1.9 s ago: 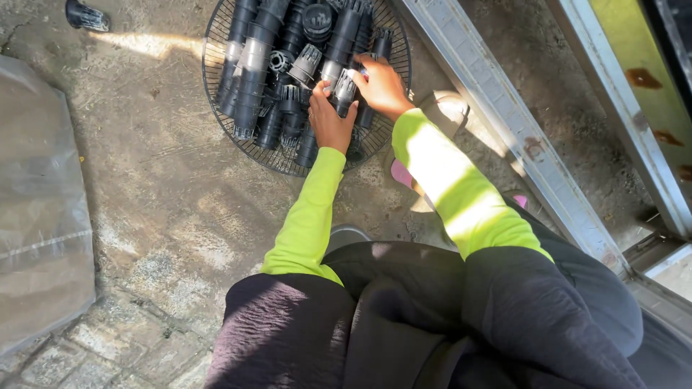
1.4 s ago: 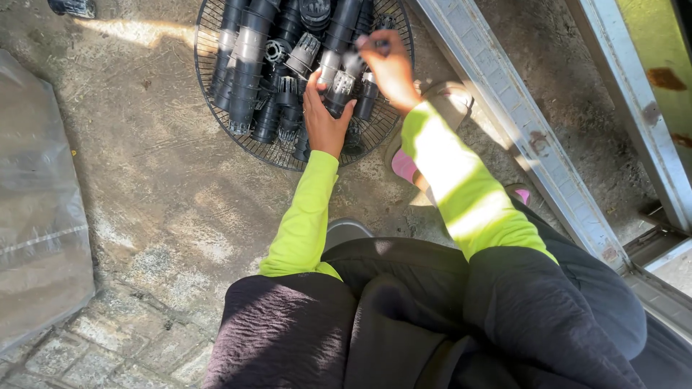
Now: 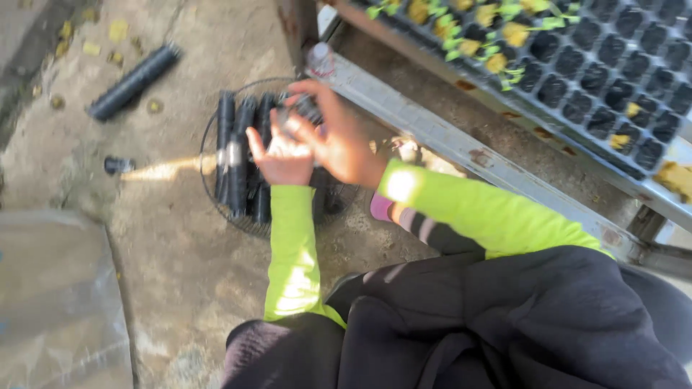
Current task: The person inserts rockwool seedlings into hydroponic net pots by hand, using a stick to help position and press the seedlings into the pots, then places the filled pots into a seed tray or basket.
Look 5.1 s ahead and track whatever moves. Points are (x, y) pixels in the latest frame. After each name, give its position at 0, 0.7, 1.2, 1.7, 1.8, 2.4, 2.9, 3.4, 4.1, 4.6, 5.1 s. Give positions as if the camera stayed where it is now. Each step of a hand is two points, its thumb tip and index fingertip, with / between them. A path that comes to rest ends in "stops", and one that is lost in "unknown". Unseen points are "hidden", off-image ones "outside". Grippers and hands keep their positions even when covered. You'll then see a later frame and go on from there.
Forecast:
black plastic net pot: (304, 108) (332, 151) (606, 73) (581, 90) stops
left hand: (247, 129)/(275, 107) (296, 122)/(327, 90) (505, 155)/(508, 96) (641, 307)/(683, 261) (624, 284)/(657, 242) (575, 226)/(581, 202) (578, 239)/(577, 206) (577, 243)/(576, 208) (575, 232)/(578, 205) (573, 230)/(578, 206) (576, 238)/(575, 208)
right hand: (293, 129)/(290, 102) (330, 173)/(323, 130) (576, 96)/(647, 23) outside outside outside outside outside outside outside outside

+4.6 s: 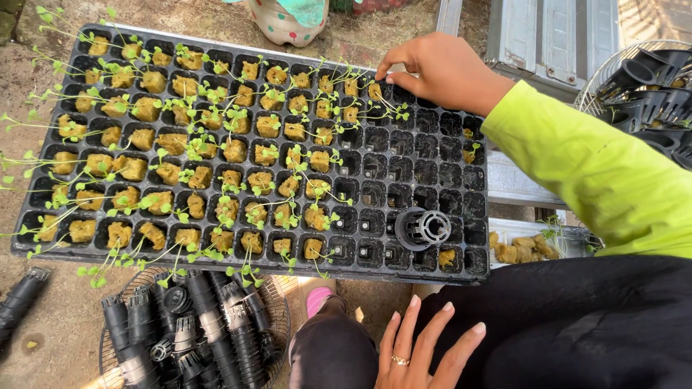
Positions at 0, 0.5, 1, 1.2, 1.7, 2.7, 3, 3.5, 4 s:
thin blue stick: (437, 37) (449, 38) (461, 40) (515, 83) (616, 246) (604, 257) (584, 241) (584, 229) (595, 238)
seedling in yellow rockwool cube: (375, 92) (374, 92) (413, 61) (457, 101) (558, 249) (549, 228) (539, 221) (522, 208) (528, 202)
left hand: (475, 367)/(473, 325) (482, 375)/(474, 324) outside/(484, 343) (479, 388)/(479, 347) (532, 262)/(542, 219) (514, 231)/(518, 200) (516, 225)/(516, 203) (500, 197)/(500, 196) (500, 191)/(498, 185)
right hand: (391, 81)/(385, 74) (383, 85)/(384, 81) (420, 64)/(426, 58) (468, 101)/(468, 96) (552, 248)/(549, 239) (537, 247)/(552, 219) (526, 237)/(525, 212) (552, 206)/(530, 203) (549, 209)/(543, 196)

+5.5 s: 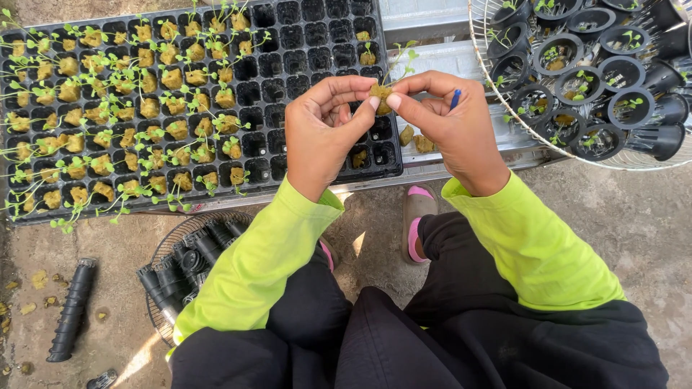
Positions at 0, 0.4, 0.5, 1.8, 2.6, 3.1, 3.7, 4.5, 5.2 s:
seedling in yellow rockwool cube: (381, 97) (382, 93) (381, 92) (379, 91) (375, 93) (380, 92) (381, 91) (373, 90) (368, 85)
left hand: (375, 104)/(371, 82) (377, 102)/(370, 81) (379, 104)/(370, 82) (379, 106)/(370, 79) (371, 101)/(368, 82) (367, 100)/(368, 83) (377, 103)/(372, 87) (368, 102)/(362, 86) (348, 91)/(352, 83)
right hand: (395, 102)/(392, 97) (396, 101)/(395, 94) (394, 102)/(397, 93) (394, 97)/(393, 94) (385, 105)/(389, 96) (397, 94)/(396, 86) (394, 95)/(391, 70) (398, 87)/(392, 76) (402, 82)/(397, 73)

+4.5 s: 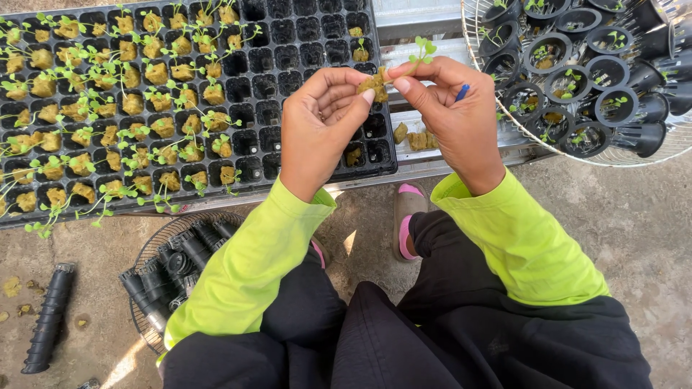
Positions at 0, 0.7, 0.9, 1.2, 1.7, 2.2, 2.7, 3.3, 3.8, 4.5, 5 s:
thin blue stick: (462, 93) (466, 94) (461, 95) (462, 97) (461, 108) (464, 112) (463, 104) (464, 91) (466, 89) (478, 93) (520, 107)
seedling in yellow rockwool cube: (375, 85) (370, 80) (370, 82) (369, 83) (369, 83) (365, 75) (375, 78) (376, 84) (378, 87) (374, 84) (371, 79)
left hand: (370, 97)/(364, 81) (350, 85)/(353, 77) (355, 89)/(356, 79) (367, 97)/(355, 75) (358, 87)/(349, 61) (348, 81)/(332, 53) (365, 83)/(345, 50) (393, 109)/(376, 57) (392, 116)/(378, 59) (385, 110)/(370, 57) (376, 97)/(365, 56)
right hand: (401, 83)/(395, 71) (407, 78)/(401, 69) (402, 82)/(397, 73) (401, 84)/(397, 77) (399, 96)/(392, 83) (401, 93)/(397, 82) (404, 89)/(400, 79) (406, 80)/(403, 69) (410, 75)/(404, 66) (421, 72)/(417, 64) (453, 75)/(452, 66)

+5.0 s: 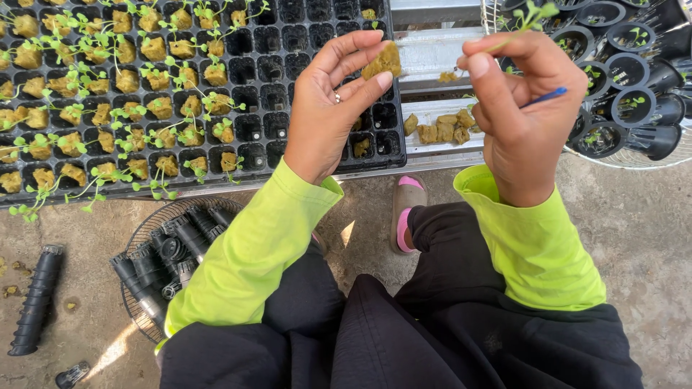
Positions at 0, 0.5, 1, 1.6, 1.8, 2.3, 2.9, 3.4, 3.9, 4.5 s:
thin blue stick: (544, 97) (486, 89) (483, 86) (485, 82) (483, 78) (479, 76) (484, 81) (480, 77) (472, 77) (472, 73)
seedling in yellow rockwool cube: (384, 63) (391, 78) (396, 73) (405, 82) (407, 75) (402, 75) (397, 70) (397, 66) (397, 67) (393, 62)
left hand: (388, 83)/(377, 38) (395, 87)/(393, 60) (395, 83)/(394, 49) (396, 83)/(392, 43) (392, 82)/(377, 46) (394, 83)/(374, 40) (392, 80)/(377, 53) (386, 74)/(377, 44) (384, 77)/(362, 30) (382, 75)/(335, 12)
right hand: (474, 61)/(473, 51) (417, 82)/(411, 74) (414, 78)/(411, 73) (413, 80)/(415, 67) (413, 77)/(427, 50) (412, 80)/(418, 63) (410, 72)/(409, 64) (412, 72)/(412, 61) (405, 78)/(415, 70) (407, 74)/(412, 68)

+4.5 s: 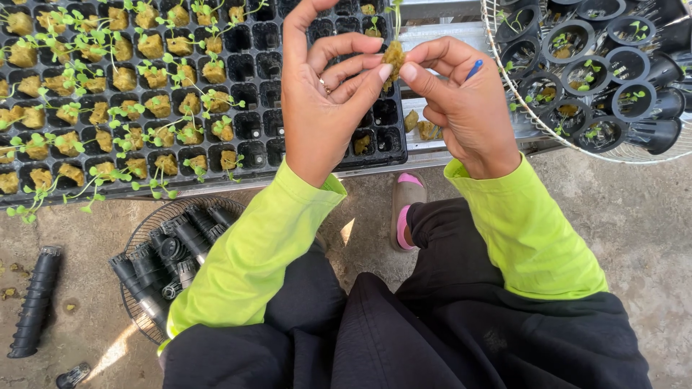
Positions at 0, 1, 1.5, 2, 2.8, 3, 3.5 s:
seedling in yellow rockwool cube: (395, 58) (412, 52) stops
left hand: (383, 71)/(337, 7) (393, 88)/(380, 42) (400, 79)/(373, 52) (401, 85)/(387, 65) (393, 86)/(380, 78) (399, 85)/(384, 69) (395, 86)/(390, 79)
right hand: (409, 70)/(414, 65) (423, 61)/(416, 48) (414, 67)/(411, 54) (418, 62)/(409, 47) (419, 61)/(413, 44) stops

